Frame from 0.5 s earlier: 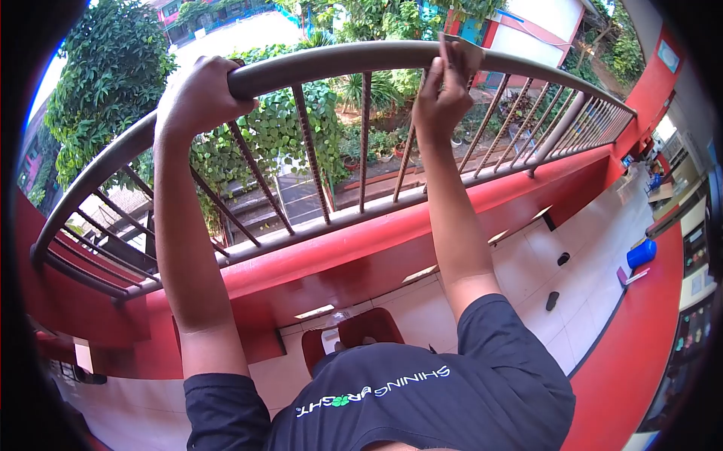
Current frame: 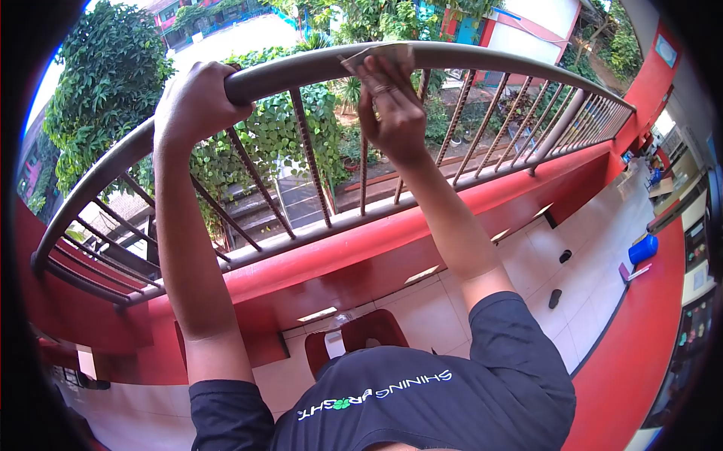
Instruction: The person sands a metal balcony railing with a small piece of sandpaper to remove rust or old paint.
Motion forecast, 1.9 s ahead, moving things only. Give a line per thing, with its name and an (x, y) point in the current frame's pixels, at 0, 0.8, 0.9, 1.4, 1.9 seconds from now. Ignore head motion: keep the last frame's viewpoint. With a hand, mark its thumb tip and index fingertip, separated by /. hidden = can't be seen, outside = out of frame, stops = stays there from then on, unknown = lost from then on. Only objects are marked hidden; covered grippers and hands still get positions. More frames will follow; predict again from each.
small piece of brown sandpaper: (380, 58) (476, 47) (473, 45) (462, 40) (448, 38)
left hand: (247, 109)/(237, 91) (249, 102)/(236, 73) (261, 115)/(247, 92) (260, 104)/(240, 86) (258, 108)/(236, 93)
right hand: (371, 86)/(363, 63) (454, 34)/(447, 25) (442, 33)/(441, 38) (423, 40)/(433, 52) (414, 48)/(410, 59)

